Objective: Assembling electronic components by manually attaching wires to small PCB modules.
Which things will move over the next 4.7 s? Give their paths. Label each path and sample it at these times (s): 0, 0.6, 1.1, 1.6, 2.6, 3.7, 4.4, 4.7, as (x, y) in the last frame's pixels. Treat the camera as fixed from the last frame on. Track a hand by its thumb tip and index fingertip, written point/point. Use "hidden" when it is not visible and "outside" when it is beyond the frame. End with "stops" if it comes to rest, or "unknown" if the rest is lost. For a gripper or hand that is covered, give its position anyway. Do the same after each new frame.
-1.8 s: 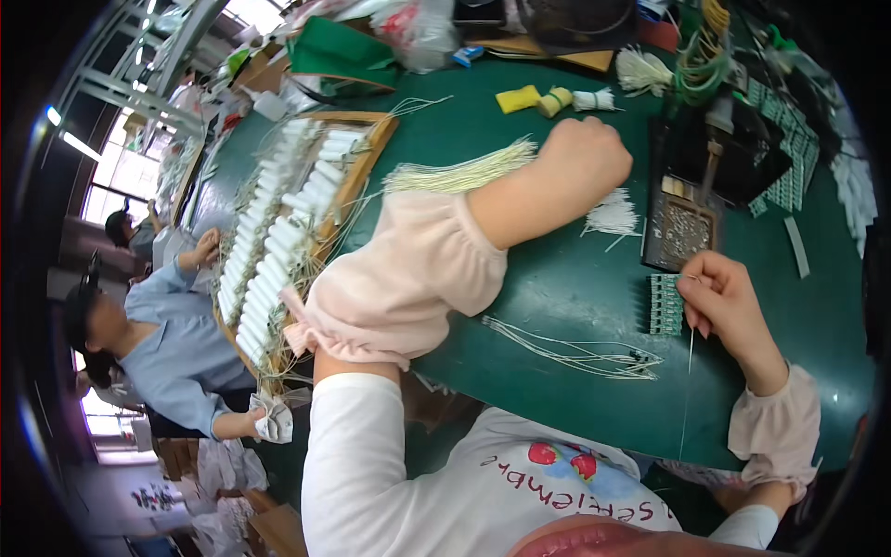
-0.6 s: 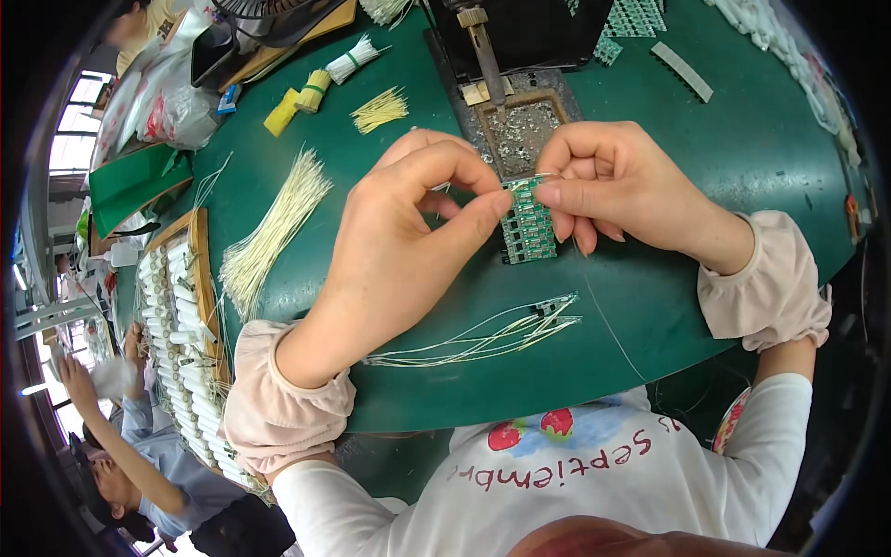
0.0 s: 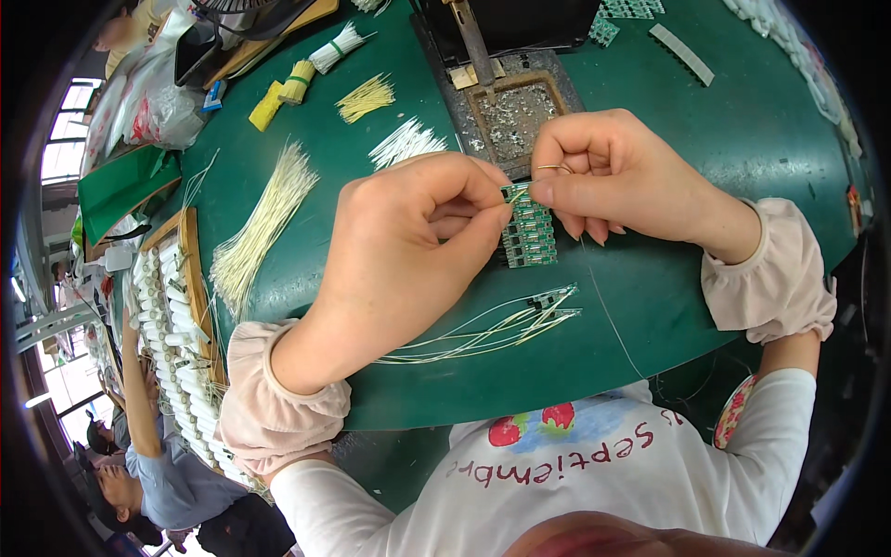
green PCB panel: (529, 227) (520, 199) (516, 158) (522, 144) (526, 240) (513, 235) (529, 239) (539, 247)
thin solder wire: (594, 283) (598, 279) (600, 245) (596, 238) (596, 300) (597, 300) (616, 313) (625, 318)
short yellow wire: (515, 196) (502, 172) (488, 131) (493, 111) hidden (493, 236) (507, 240) (516, 249)
long cream wire pair with LED: hidden hidden hidden hidden hidden (252, 391) (393, 301) (395, 300)
left hand: (495, 219)/(493, 211) (489, 196)/(488, 185) (479, 151)/(475, 148) (482, 137)/(473, 129) (517, 242)/(498, 216) (227, 347)/(224, 345) (363, 310)/(334, 285) (365, 308)/(369, 300)
right hand: (532, 193)/(556, 201) (554, 117)/(572, 136) (532, 106)/(543, 103) (533, 88)/(549, 80) (536, 230)/(551, 222) (532, 225)/(547, 221) (548, 228)/(562, 224) (557, 235)/(571, 231)

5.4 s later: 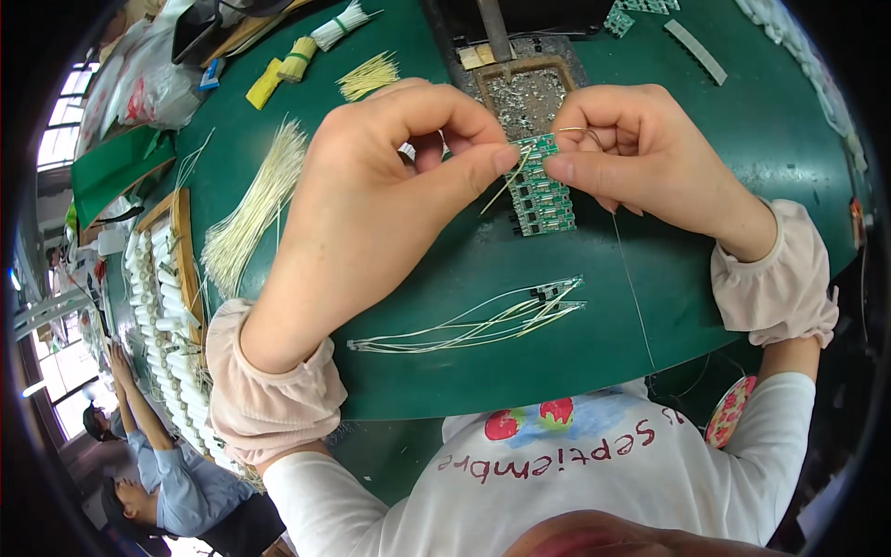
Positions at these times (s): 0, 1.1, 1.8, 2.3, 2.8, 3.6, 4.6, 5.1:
green PCB panel: (539, 187) (528, 155) (526, 132) (517, 140) (523, 154) (521, 158) (524, 137) (523, 160)
thin solder wire: (624, 260) (611, 237) (601, 228) (600, 229) (601, 247) (602, 255) (585, 240) (599, 255)
short yellow wire: (503, 187) (481, 171) (481, 144) (470, 152) (472, 173) hidden hidden hidden
long cream wire pair with LED: (512, 150) (500, 117) (423, 180) (414, 188) hidden hidden hidden hidden
left hand: (494, 168)/(485, 157) (498, 137)/(489, 130) (475, 96)/(473, 102) (467, 102)/(464, 103) (498, 131)/(485, 130) (501, 122)/(488, 120) (499, 103)/(480, 102) (501, 123)/(488, 124)
right hand: (550, 172)/(569, 171) (569, 90)/(580, 91) (547, 76)/(561, 76) (553, 73)/(567, 79) (535, 137)/(544, 140) (537, 148)/(549, 150) (548, 72)/(556, 74) (547, 120)/(551, 125)

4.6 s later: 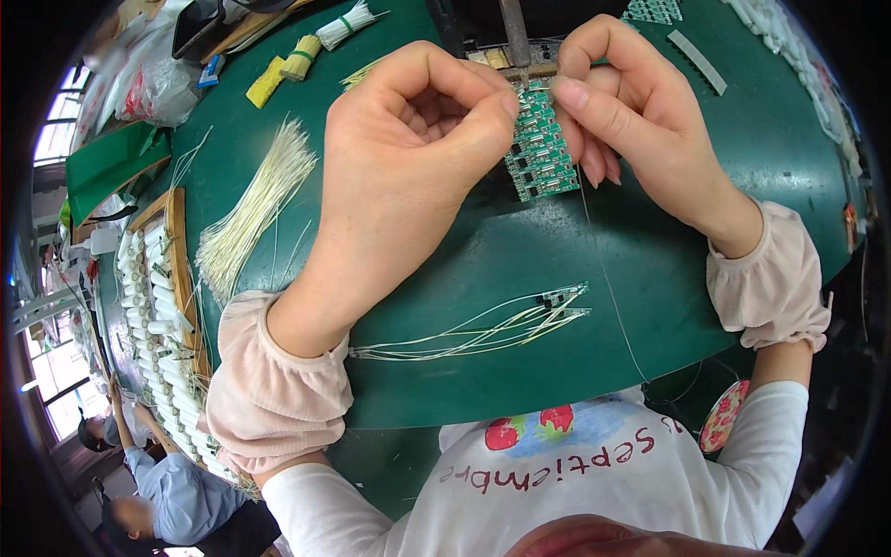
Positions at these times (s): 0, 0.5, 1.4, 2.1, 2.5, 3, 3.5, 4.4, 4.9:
green PCB panel: (539, 143) (537, 167) (526, 248) (525, 229) (534, 198) (533, 193) (526, 153) (524, 153) (545, 190)
thin solder wire: (596, 248) (608, 262) (608, 301) (608, 290) (618, 282) (611, 280) (626, 252) (618, 246) (622, 272)
short yellow wire: hidden hidden (501, 254) (501, 233) (490, 213) hidden hidden hidden hidden
long cream wire pair with LED: hidden hidden (437, 287) (424, 282) (403, 298) (372, 321) (378, 299) (372, 304) (474, 185)
short white wire: hidden hidden hidden hidden (531, 164) (514, 151) (501, 106) (502, 107) (509, 162)
left hand: (514, 108)/(495, 107) (516, 129)/(503, 130) (447, 179)/(436, 169) (417, 146)/(418, 131) (499, 183)/(490, 171) (514, 174)/(501, 169) (504, 124)/(490, 121) (501, 129)/(487, 126) (508, 167)/(497, 153)
right hand: (566, 79)/(570, 82) (560, 127)/(562, 132) (542, 233)/(554, 229) (543, 210)/(554, 210) (550, 180)/(557, 183) (554, 182)/(558, 168) (561, 89)/(570, 104) (573, 91)/(569, 100) (557, 172)/(565, 171)

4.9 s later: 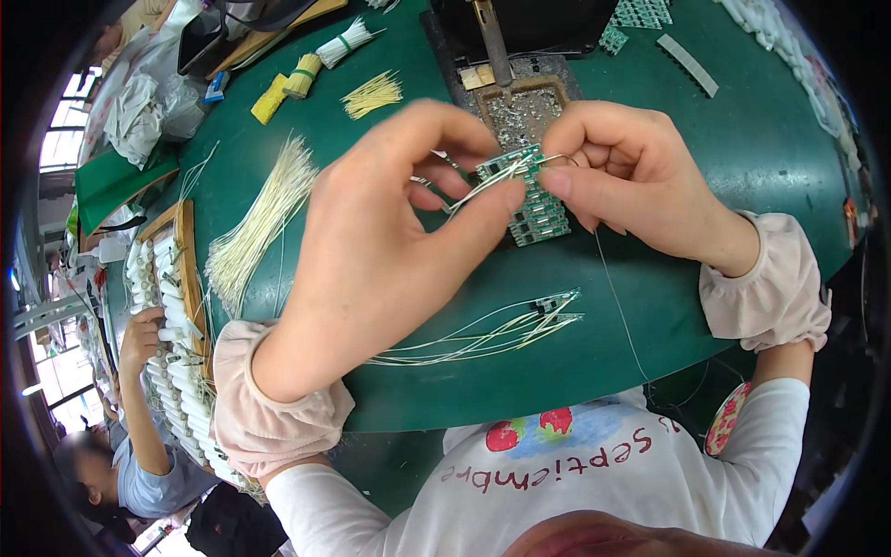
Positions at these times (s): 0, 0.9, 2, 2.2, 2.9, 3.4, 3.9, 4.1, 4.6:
green PCB panel: (533, 202) (551, 213) (532, 197) (530, 201) (535, 212) (520, 169) (525, 145) stops
thin solder wire: (610, 278) (624, 278) (603, 283) (597, 285) (613, 289) (608, 258) (598, 246) stops
long cream wire pair with LED: (466, 199) hidden (443, 310) stops
small green PCB module: (507, 162) hidden (550, 276) stops
short yellow wire: hidden hidden (524, 175) (527, 181) (525, 179) (502, 135) (504, 111) stops
left hand: (498, 182)/(487, 169) (504, 266)/(503, 243) (485, 189)/(480, 179) (497, 191)/(495, 178) (511, 195)/(507, 187) (499, 153)/(487, 150) (494, 125)/(484, 126) stops
right hand: (545, 185)/(553, 184) (552, 183)/(575, 191) (544, 168)/(551, 170) (546, 172)/(553, 169) (542, 167)/(563, 177) (551, 119)/(567, 128) (551, 96)/(564, 99) stops

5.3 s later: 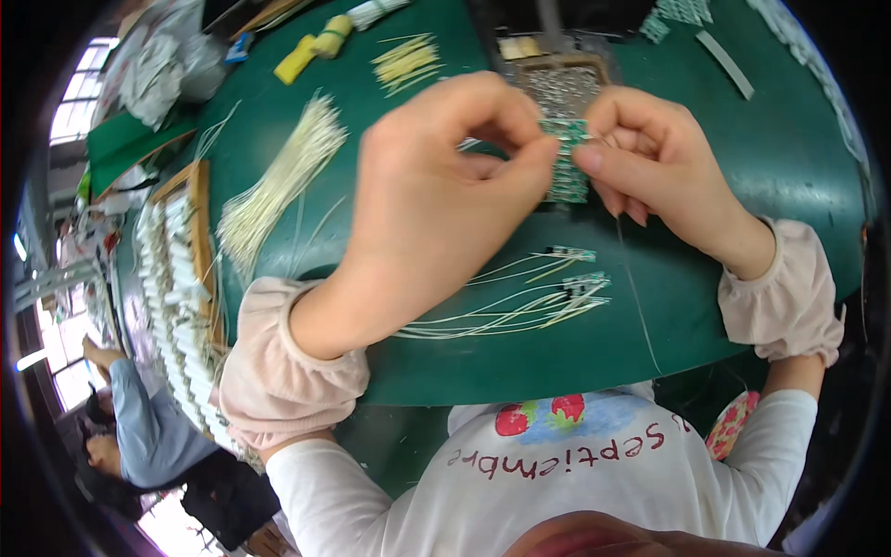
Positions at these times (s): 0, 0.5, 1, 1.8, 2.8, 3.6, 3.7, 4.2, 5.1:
green PCB panel: (565, 162) (542, 227) (552, 235) (577, 180) (575, 175) (573, 119) (570, 119) (575, 119) (561, 152)
thin solder wire: (632, 278) (624, 306) (635, 310) (649, 276) (645, 273) (632, 224) (630, 225) (632, 226) (629, 258)
short yellow wire: (530, 176) (520, 230) (528, 238) hidden hidden hidden hidden (520, 138) hidden
long cream wire pair with LED: (308, 234) (327, 217) (368, 206) (566, 150) (561, 134) (555, 82) (552, 83) (554, 79) hidden
left hand: (534, 150)/(522, 133) (312, 230)/(298, 218) (355, 214)/(353, 208) (533, 161)/(529, 152) (550, 157)/(542, 148) (536, 99)/(526, 94) (534, 98)/(525, 92) (524, 88)/(521, 78) (534, 132)/(522, 132)
right hand: (574, 158)/(587, 162) (566, 225)/(583, 216) (575, 229)/(594, 223) (586, 173)/(609, 176) (585, 165)/(602, 168) (598, 86)/(612, 79) (597, 86)/(611, 78) (597, 86)/(613, 78) (576, 137)/(582, 143)

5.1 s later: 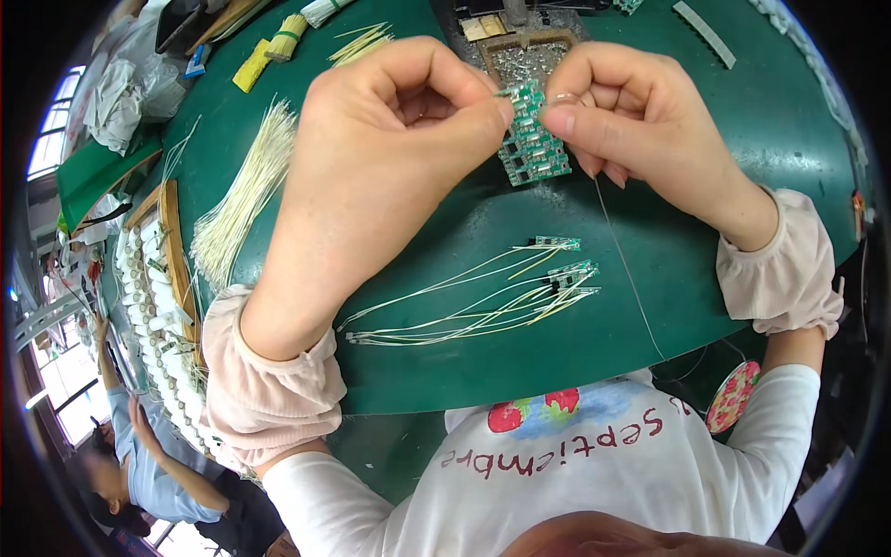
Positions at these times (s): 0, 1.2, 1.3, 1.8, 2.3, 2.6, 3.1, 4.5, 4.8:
green PCB panel: (532, 136) (525, 182) (527, 180) (526, 180) (533, 169) (528, 164) (532, 153) (516, 108) (517, 104)
thin solder wire: (615, 245) (614, 268) (616, 269) (615, 265) (617, 264) (616, 262) (617, 256) (603, 209) (602, 209)
short yellow wire: hidden (497, 189) (498, 188) (497, 185) (492, 176) (486, 170) hidden hidden hidden
short white wire: hidden hidden hidden hidden (499, 142) (500, 129) (524, 125) (491, 61) (493, 54)
left hand: (501, 117)/(487, 118) (416, 125)/(419, 107) (420, 117)/(426, 95) (406, 116)/(413, 95) (461, 152)/(484, 125) (471, 150)/(472, 121) (499, 136)/(489, 127) (493, 76)/(478, 77) (488, 73)/(473, 73)
right hand: (548, 118)/(555, 124) (543, 172)/(560, 172) (543, 168)/(560, 171) (543, 167)/(559, 170) (544, 153)/(562, 158) (542, 148)/(555, 152) (546, 142)/(556, 145) (552, 56)/(565, 52) (550, 55)/(562, 51)

